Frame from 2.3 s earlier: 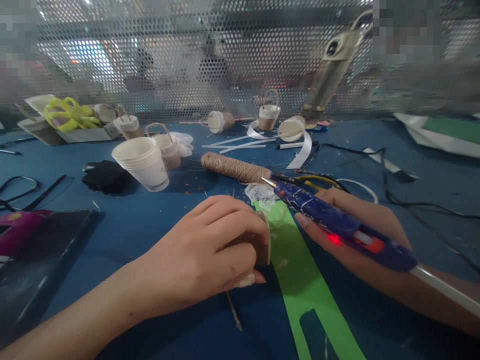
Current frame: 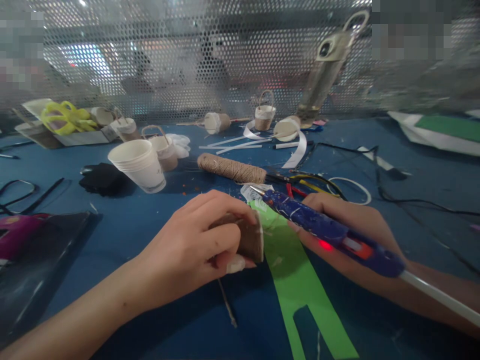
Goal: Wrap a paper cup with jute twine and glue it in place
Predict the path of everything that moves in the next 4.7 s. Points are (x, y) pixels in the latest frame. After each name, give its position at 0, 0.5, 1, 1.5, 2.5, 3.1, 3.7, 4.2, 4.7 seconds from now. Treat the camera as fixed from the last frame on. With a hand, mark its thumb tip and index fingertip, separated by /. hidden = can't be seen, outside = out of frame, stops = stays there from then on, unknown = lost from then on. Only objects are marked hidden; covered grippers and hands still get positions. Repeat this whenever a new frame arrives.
blue hot glue gun: (331, 232) (330, 231) (327, 231) stops
left hand: (247, 243)/(214, 265) (243, 241)/(217, 260) (246, 242)/(212, 258) (240, 241)/(208, 258) (241, 242)/(210, 260) (240, 240)/(208, 258) stops

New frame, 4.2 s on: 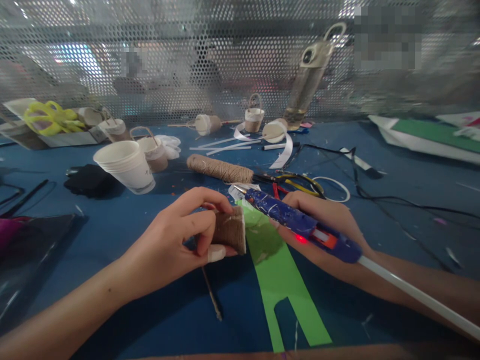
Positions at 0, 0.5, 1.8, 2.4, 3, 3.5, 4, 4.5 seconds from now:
blue hot glue gun: (302, 224) (304, 224) (310, 228) (312, 229) (309, 229) (305, 231) (304, 233) (301, 235)
right hand: (278, 225)/(289, 229) (281, 224)/(291, 228) (287, 225)/(299, 234) (287, 227)/(301, 233) (289, 226)/(301, 233) (288, 230)/(300, 234) (291, 231)/(300, 233) (292, 231)/(301, 235)

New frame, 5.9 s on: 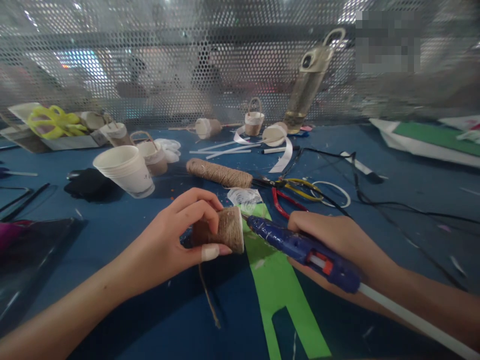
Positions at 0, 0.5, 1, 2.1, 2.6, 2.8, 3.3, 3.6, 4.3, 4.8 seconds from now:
twine-wrapped paper cup: (223, 230) (224, 237) (218, 241) (208, 200) (212, 204) (211, 207) (182, 173) (220, 213) (191, 179) (185, 193)
blue hot glue gun: (304, 250) (297, 253) (295, 257) (324, 254) (320, 263) (318, 263) (304, 261) (284, 250) (280, 251) (278, 253)
left hand: (225, 244)/(209, 238) (228, 258)/(209, 250) (231, 268)/(211, 240) (204, 196)/(208, 185) (206, 194)/(215, 185) (221, 223)/(219, 188) (184, 172)/(183, 165) (223, 237)/(209, 184) (185, 188)/(194, 169) (176, 179)/(204, 181)
right hand: (295, 246)/(301, 249) (293, 253)/(300, 252) (295, 255)/(299, 255) (300, 243)/(309, 249) (296, 248)/(303, 253) (295, 247)/(303, 254) (294, 248)/(297, 253) (280, 244)/(274, 237) (281, 249)/(276, 246) (280, 248)/(278, 247)

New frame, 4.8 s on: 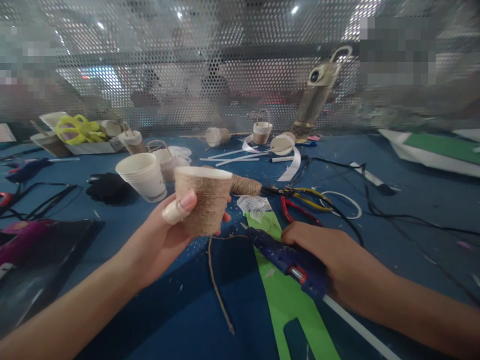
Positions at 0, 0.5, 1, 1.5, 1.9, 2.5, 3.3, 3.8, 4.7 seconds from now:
twine-wrapped paper cup: (204, 200) (213, 201) (225, 205) (226, 209) (227, 212) (228, 212) (212, 204) (207, 199) (218, 226)
blue hot glue gun: (291, 262) (293, 259) (301, 276) (292, 267) stops
white lace strip: (253, 206) (253, 206) (253, 206) (253, 206) (253, 206) (264, 208) hidden hidden hidden
left hand: (199, 188)/(220, 189) (216, 200)/(221, 184) (230, 235)/(217, 182) (234, 236)/(222, 188) (237, 238)/(224, 190) (235, 239)/(225, 191) (210, 193)/(218, 179) (209, 200)/(208, 171) (232, 230)/(239, 191)
right hand: (290, 257)/(288, 256) (301, 262)/(292, 255) (293, 273)/(295, 269) (302, 268)/(280, 253) (284, 202)/(276, 211) (267, 211)/(256, 204) (305, 186)/(314, 188) (292, 197)/(297, 196) unknown

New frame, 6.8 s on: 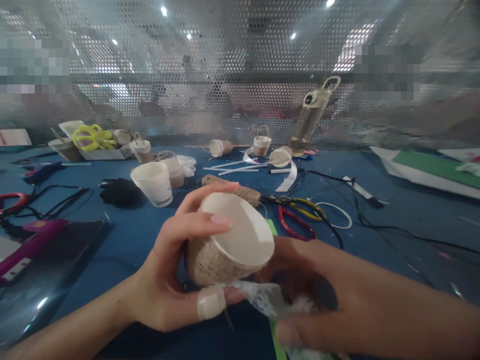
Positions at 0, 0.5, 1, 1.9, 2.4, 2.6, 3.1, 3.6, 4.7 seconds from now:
twine-wrapped paper cup: (227, 242) (232, 249) (237, 255) (238, 263) (232, 262) (232, 258) (239, 269) (241, 263) (216, 218)
white lace strip: (274, 303) (265, 307) (256, 310) (284, 270) (256, 264) (253, 255) (254, 255) (255, 254) (279, 231)
right hand: (271, 324)/(245, 279) (245, 320)/(243, 359) (255, 315)/(276, 329) (277, 265)/(275, 277) (269, 267)/(275, 277) (264, 264)/(284, 280) (265, 262)/(285, 276) (265, 254)/(282, 269) (291, 201)/(288, 209)

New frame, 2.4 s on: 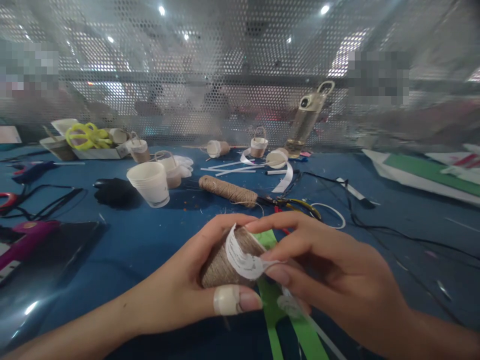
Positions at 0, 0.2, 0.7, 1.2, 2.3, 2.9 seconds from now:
twine-wrapped paper cup: (229, 262) (229, 258) (236, 268) (238, 263) (214, 219) (229, 232)
white lace strip: (253, 264) (251, 255) (251, 255) (252, 254) (276, 231) hidden
left hand: (264, 306)/(263, 229) (256, 292)/(252, 222) (230, 246)/(244, 238) (236, 238)/(239, 244) (230, 216)/(206, 178) (252, 245)/(230, 199)
right hand: (265, 266)/(271, 276) (260, 264)/(281, 279) (262, 261)/(281, 275) (262, 254)/(278, 268) (287, 201)/(285, 209) (297, 205)/(297, 204)

